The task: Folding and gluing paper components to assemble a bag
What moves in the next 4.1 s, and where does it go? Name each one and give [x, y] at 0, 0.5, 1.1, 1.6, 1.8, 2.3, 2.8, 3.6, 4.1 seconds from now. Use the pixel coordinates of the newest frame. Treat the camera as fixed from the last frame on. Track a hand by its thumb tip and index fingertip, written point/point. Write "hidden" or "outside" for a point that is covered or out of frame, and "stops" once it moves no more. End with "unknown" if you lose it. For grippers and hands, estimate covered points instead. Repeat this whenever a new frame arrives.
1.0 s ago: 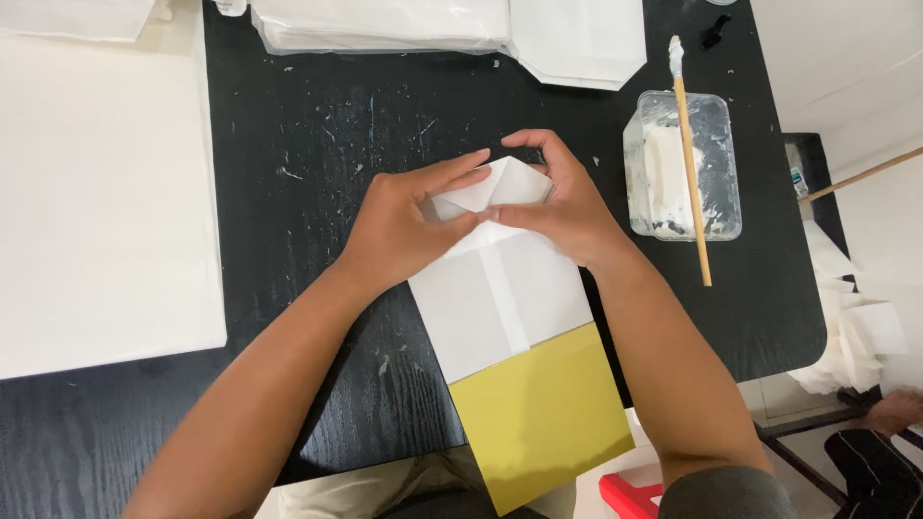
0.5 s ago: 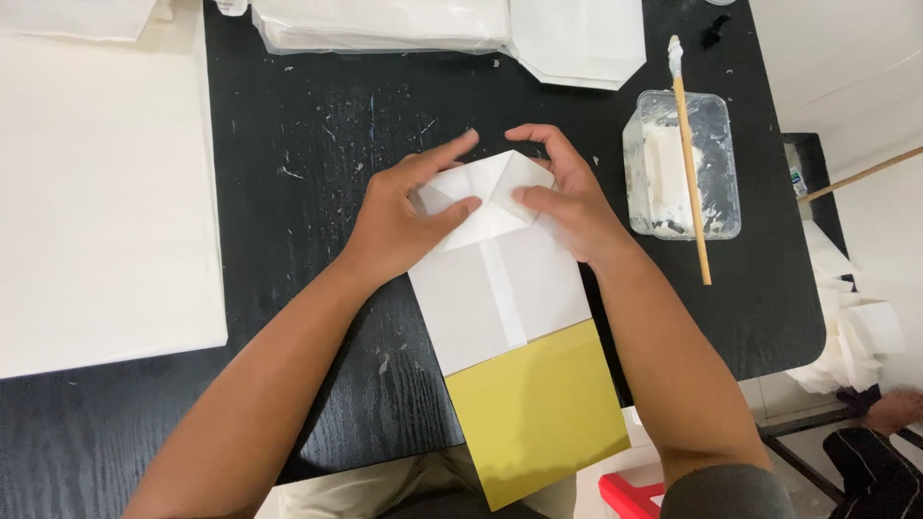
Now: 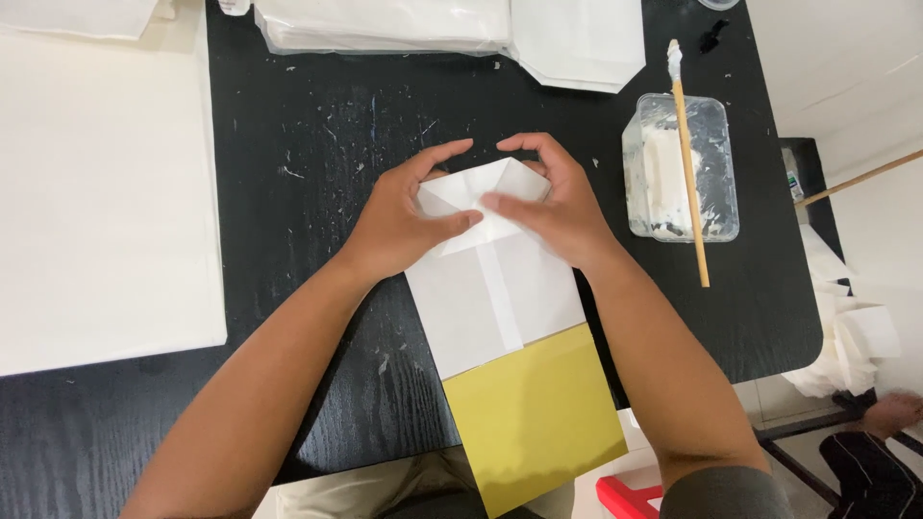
left hand: [473, 218]/[469, 144] [474, 203]/[474, 153] [476, 210]/[473, 143] [472, 211]/[469, 147] [470, 209]/[469, 145] [461, 194]/[466, 157] [471, 214]/[466, 153] [430, 173]/[447, 142] [470, 220]/[458, 148]
right hand: [497, 188]/[506, 139] [497, 181]/[505, 147] [527, 152]/[505, 124] [492, 186]/[498, 137] [510, 181]/[503, 143] [484, 199]/[503, 143] [501, 182]/[500, 152] [477, 246]/[489, 150] [490, 206]/[508, 142]

